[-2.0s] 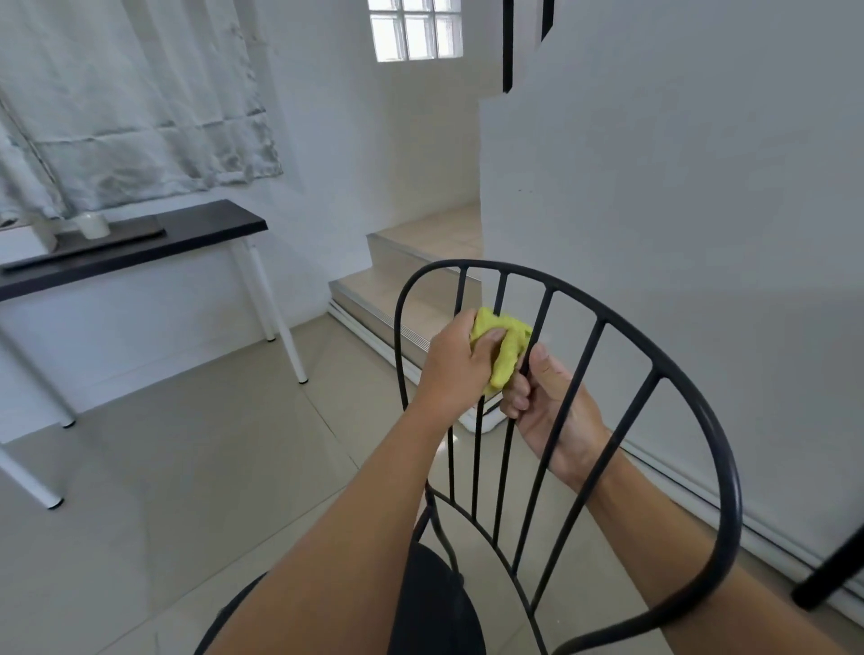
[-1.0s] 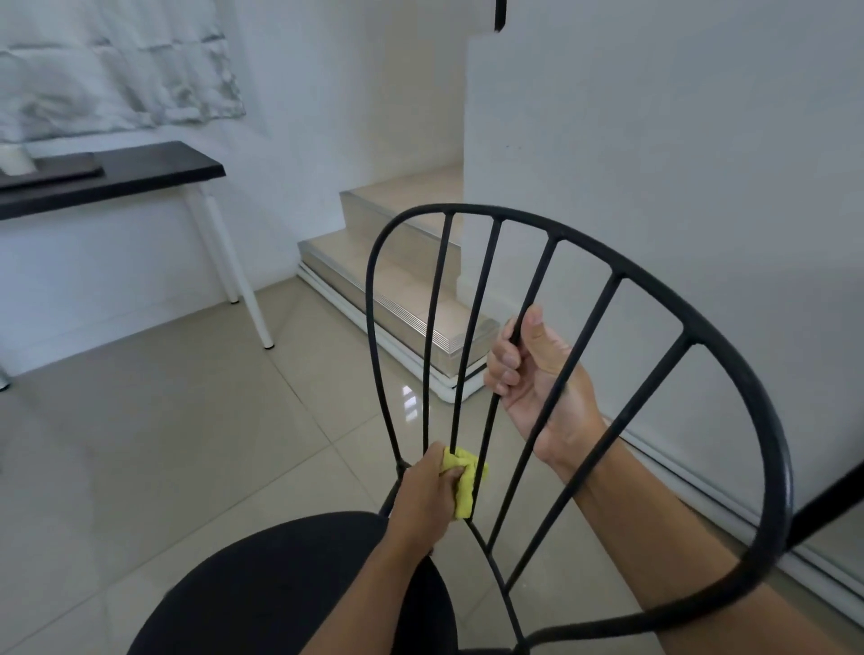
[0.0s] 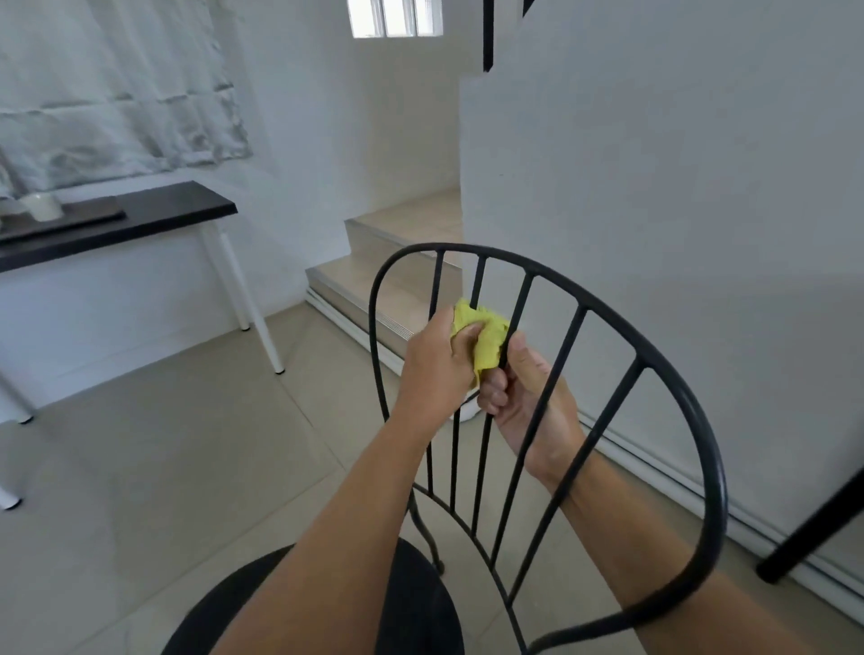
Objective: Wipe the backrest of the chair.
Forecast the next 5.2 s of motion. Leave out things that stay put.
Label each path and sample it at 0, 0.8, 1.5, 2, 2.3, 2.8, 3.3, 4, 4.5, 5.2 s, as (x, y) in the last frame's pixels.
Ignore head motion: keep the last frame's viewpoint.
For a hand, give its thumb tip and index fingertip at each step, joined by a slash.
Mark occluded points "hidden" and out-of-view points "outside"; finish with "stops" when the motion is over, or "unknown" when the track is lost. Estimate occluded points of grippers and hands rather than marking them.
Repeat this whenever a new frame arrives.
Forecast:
yellow rag: (483, 336) (467, 459) (476, 309) (533, 334) (511, 384) (488, 527) (502, 405) (485, 368) (582, 379) (510, 565)
left hand: (474, 324)/(470, 329) (462, 441)/(460, 453) (465, 283)/(460, 298) (526, 309)/(521, 317) (507, 377)/(503, 375) (486, 505)/(483, 520) (506, 386)/(500, 398) (472, 340)/(478, 344) (569, 359)/(565, 369) (506, 545)/(506, 553)
right hand: (511, 335)/(488, 356) (509, 336)/(496, 365) (535, 343)/(512, 356) (558, 375)/(532, 406) (559, 373)/(528, 411) (560, 376)/(530, 416) (561, 374)/(526, 417) (614, 419)/(561, 450) (615, 419)/(578, 480) (612, 422)/(577, 481)

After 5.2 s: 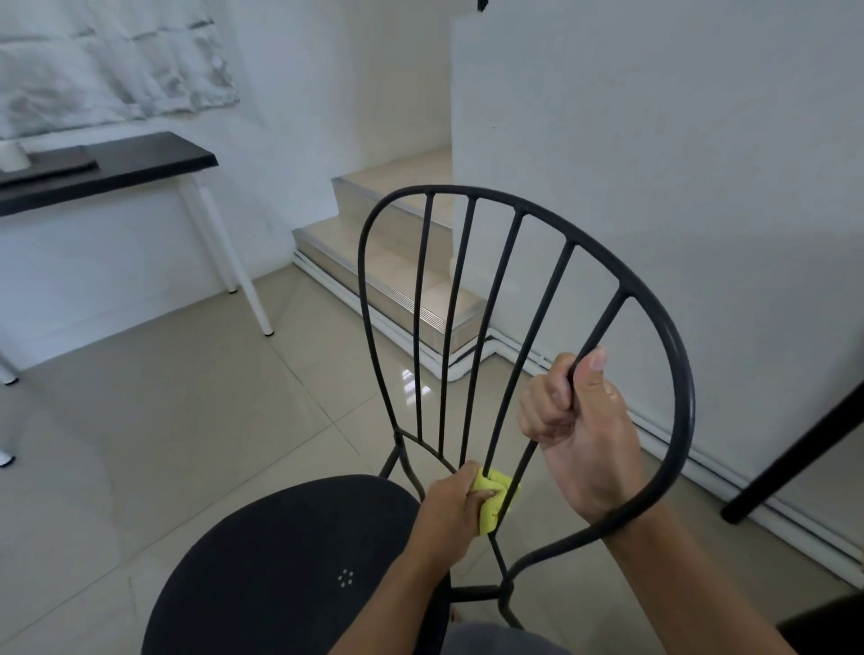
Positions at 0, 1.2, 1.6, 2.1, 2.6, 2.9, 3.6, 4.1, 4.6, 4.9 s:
yellow rag: (494, 498) (497, 274) (583, 330) (524, 454) (511, 483) (545, 399) (513, 482) (518, 469) (565, 317) (542, 370)
left hand: (491, 481)/(490, 488) (482, 243)/(482, 259) (575, 305)/(570, 312) (515, 436)/(513, 442) (508, 464)/(503, 455) (544, 378)/(530, 389) (506, 467)/(504, 467) (510, 452)/(507, 451) (552, 290)/(539, 307) (524, 331)/(527, 335)
right hand: (593, 349)/(558, 408) (642, 343)/(580, 369) (667, 351)/(617, 425) (660, 352)/(614, 425) (662, 353)/(616, 426) (663, 350)/(619, 428) (661, 357)/(618, 428) (662, 354)/(618, 428) (634, 366)/(605, 423) (662, 240)/(584, 254)

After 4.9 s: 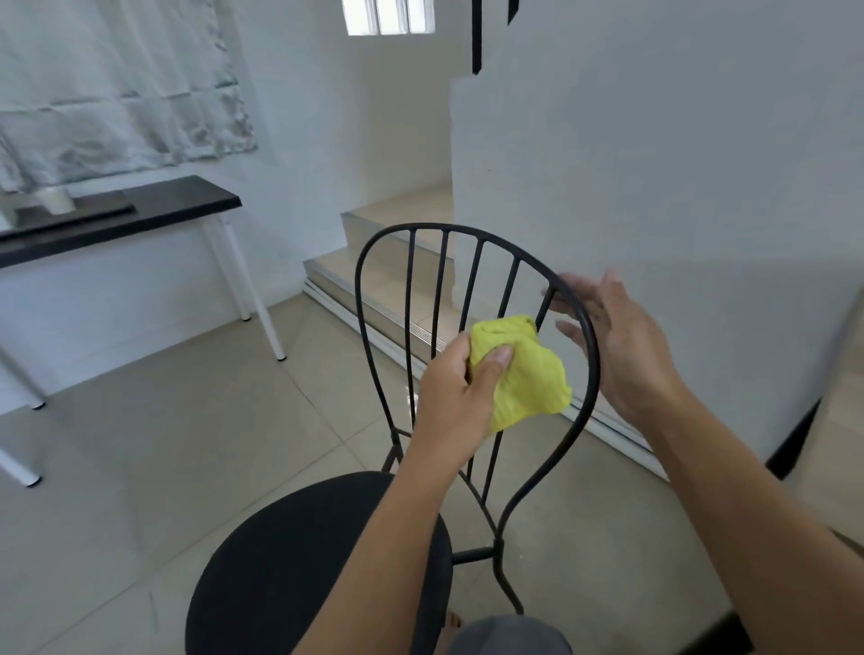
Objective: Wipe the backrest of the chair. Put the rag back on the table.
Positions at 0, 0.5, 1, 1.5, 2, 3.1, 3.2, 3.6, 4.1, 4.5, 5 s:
yellow rag: (518, 373) (556, 391) (612, 415) (525, 532) (485, 506) (673, 475) (672, 453) (700, 376) (799, 392) outside outside
left hand: (504, 344)/(507, 347) (539, 348)/(554, 360) (600, 389)/(600, 382) (519, 513)/(517, 509) (474, 487)/(477, 479) (703, 398)/(752, 385) (643, 353)/(721, 378) (684, 354)/(681, 360) (708, 306)/(715, 315) (793, 277)/(723, 308) outside
right hand: (606, 274)/(550, 285) (554, 262)/(527, 295) (543, 266)/(536, 297) (567, 277)/(537, 296) (547, 292)/(558, 279) (679, 400)/(676, 387) (692, 378)/(693, 377) (758, 329)/(761, 338) outside/(857, 278) outside outside

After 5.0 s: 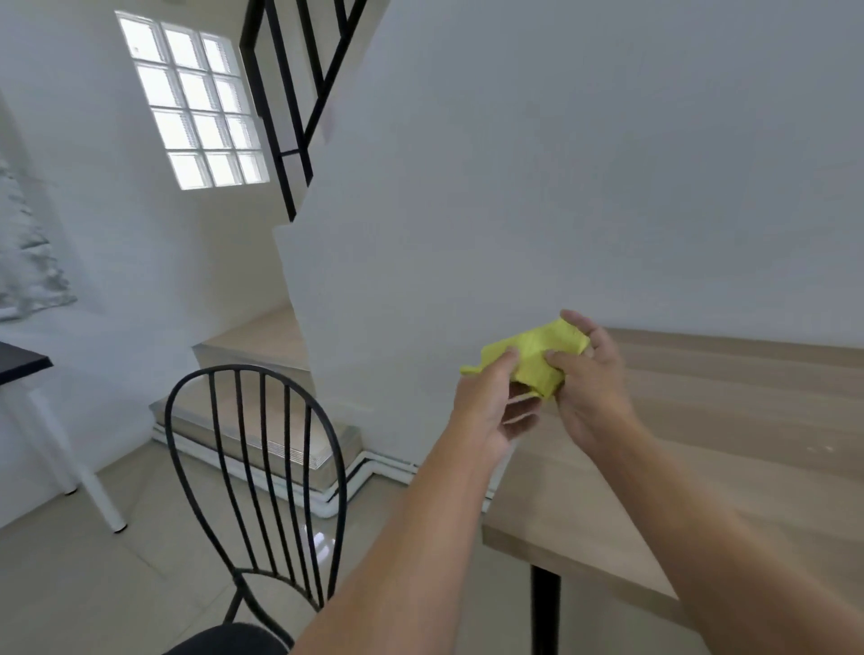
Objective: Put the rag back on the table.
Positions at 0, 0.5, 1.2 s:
yellow rag: (532, 357) (598, 357) (650, 374)
left hand: (519, 353)/(528, 373) (562, 352)/(574, 336) (623, 390)/(615, 387)
right hand: (544, 358)/(557, 316) (628, 355)/(614, 331) (665, 384)/(674, 372)

